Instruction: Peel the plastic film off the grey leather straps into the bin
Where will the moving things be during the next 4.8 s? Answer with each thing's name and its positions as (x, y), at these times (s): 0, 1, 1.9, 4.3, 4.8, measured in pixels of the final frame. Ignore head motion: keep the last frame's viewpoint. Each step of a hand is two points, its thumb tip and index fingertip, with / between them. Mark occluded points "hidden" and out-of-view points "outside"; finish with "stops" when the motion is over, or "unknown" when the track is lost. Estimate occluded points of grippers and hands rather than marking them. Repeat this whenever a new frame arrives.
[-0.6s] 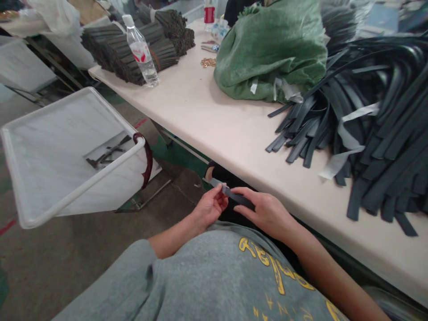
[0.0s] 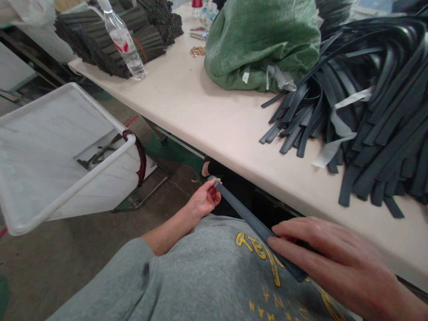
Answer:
grey leather strap: (254, 223) (232, 211) (342, 238) hidden hidden
clear plastic film sleeve: (216, 183) (219, 202) (332, 255) hidden hidden
grey leather strap: hidden hidden hidden (386, 211) outside
left hand: (214, 180)/(216, 180) (178, 164)/(184, 159) (326, 231)/(328, 207) outside/(406, 206) (402, 265)/(385, 259)
right hand: (296, 249)/(266, 244) (281, 223)/(273, 229) outside/(389, 203) (350, 257)/(356, 260) outside/(416, 255)

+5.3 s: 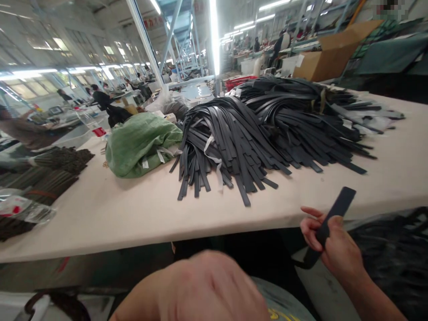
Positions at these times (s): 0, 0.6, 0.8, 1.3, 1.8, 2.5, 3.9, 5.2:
grey leather strap: (328, 227) (309, 235) (278, 228) (229, 212) (227, 219) (248, 219) (234, 237) (172, 266)
clear plastic film sleeve: (214, 160) (218, 165) (211, 175) (209, 183) (210, 182) (224, 197) hidden (146, 273)
left hand: (211, 223)/(219, 237) (214, 186)/(213, 191) (208, 201)/(208, 205) (209, 245)/(212, 247) (224, 249)/(224, 252) (241, 249)/(243, 253) unknown
right hand: (331, 210)/(304, 210) (301, 225)/(285, 227) (269, 221)/(256, 226) (215, 212)/(213, 224) (220, 236)/(229, 244) (235, 233)/(238, 239) (229, 236)/(218, 250) (171, 266)/(166, 260)

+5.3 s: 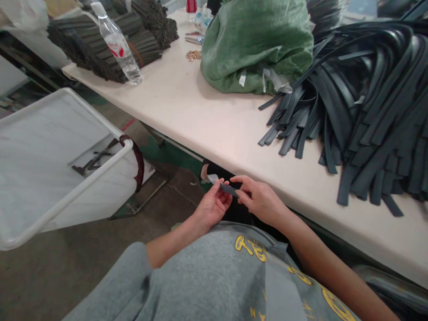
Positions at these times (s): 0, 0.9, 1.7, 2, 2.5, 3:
grey leather strap: (230, 191) (243, 187) (243, 188) (233, 187) (266, 210) (236, 194)
clear plastic film sleeve: (214, 180) (206, 180) (209, 179) (216, 183) (223, 185) (226, 186)
left hand: (216, 181)/(219, 181) (217, 180)/(222, 179) (216, 179)/(219, 178) (226, 184)/(231, 183) (223, 183)/(227, 182) (229, 189)/(233, 188)
right hand: (236, 191)/(229, 181) (249, 187)/(243, 171) (255, 191)/(249, 177) (242, 192)/(235, 181) (302, 227)/(283, 225) (237, 194)/(230, 197)

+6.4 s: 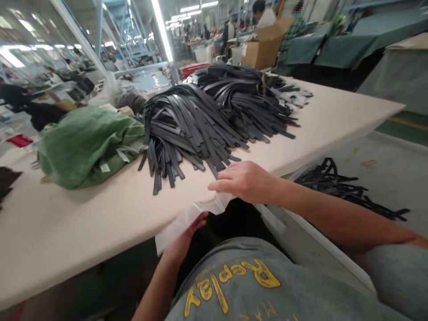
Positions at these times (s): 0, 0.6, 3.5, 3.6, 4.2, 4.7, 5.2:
clear plastic film sleeve: (193, 217) (198, 200) (160, 216) (161, 223) (135, 260) (140, 263) (143, 264)
grey leather strap: hidden hidden (209, 222) (199, 234) (159, 240) (165, 249) (164, 246)
left hand: (191, 212)/(201, 207) (187, 230)/(195, 223) (157, 218)/(155, 215) (157, 222)/(156, 221) (125, 263)/(127, 260) (132, 261)/(134, 257) (142, 261)/(143, 256)
right hand: (219, 188)/(210, 189) (201, 179)/(196, 182) (266, 231)/(264, 234) (242, 229)/(232, 223) (175, 237)/(174, 238) (179, 244)/(178, 246) (166, 246)/(157, 236)

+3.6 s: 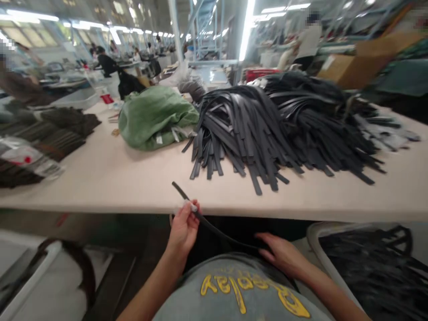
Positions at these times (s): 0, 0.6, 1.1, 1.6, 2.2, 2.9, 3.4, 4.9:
clear plastic film sleeve: (189, 207) (154, 228) (156, 233) (158, 235) (160, 231) (164, 236) (173, 232) (184, 284)
grey leather strap: (221, 235) (187, 221) (188, 232) (190, 229) (178, 228) (193, 226) (202, 232) (188, 284)
left hand: (189, 205)/(190, 203) (154, 225)/(156, 224) (159, 227)/(161, 225) (165, 231)/(167, 227) (172, 228)/(176, 224) (174, 228)/(178, 225) (174, 229)/(177, 225) (185, 227)/(189, 223)
right hand: (263, 251)/(253, 240) (203, 226)/(200, 226) (203, 234)/(200, 235) (196, 231)/(188, 217) (185, 228)/(178, 217) (197, 226)/(190, 215) (217, 242)/(206, 239) (209, 201)/(200, 203)

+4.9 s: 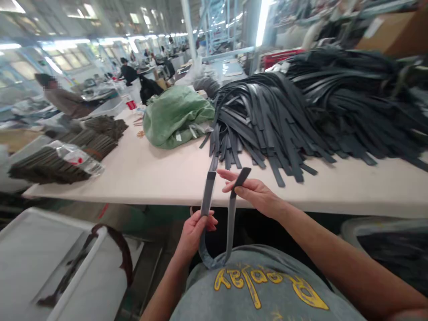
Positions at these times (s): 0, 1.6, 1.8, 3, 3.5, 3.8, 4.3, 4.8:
clear plastic film sleeve: (214, 263) (384, 268) (393, 289) hidden hidden hidden hidden hidden
grey leather strap: (217, 263) (389, 242) (413, 270) hidden hidden hidden hidden hidden
grey leather strap: hidden hidden hidden (295, 142) (278, 174) (282, 182) (342, 186) (336, 174)
right hand: (234, 189)/(224, 192) (409, 214)/(353, 209) outside (302, 157)/(300, 159) (297, 224)/(281, 202) unknown

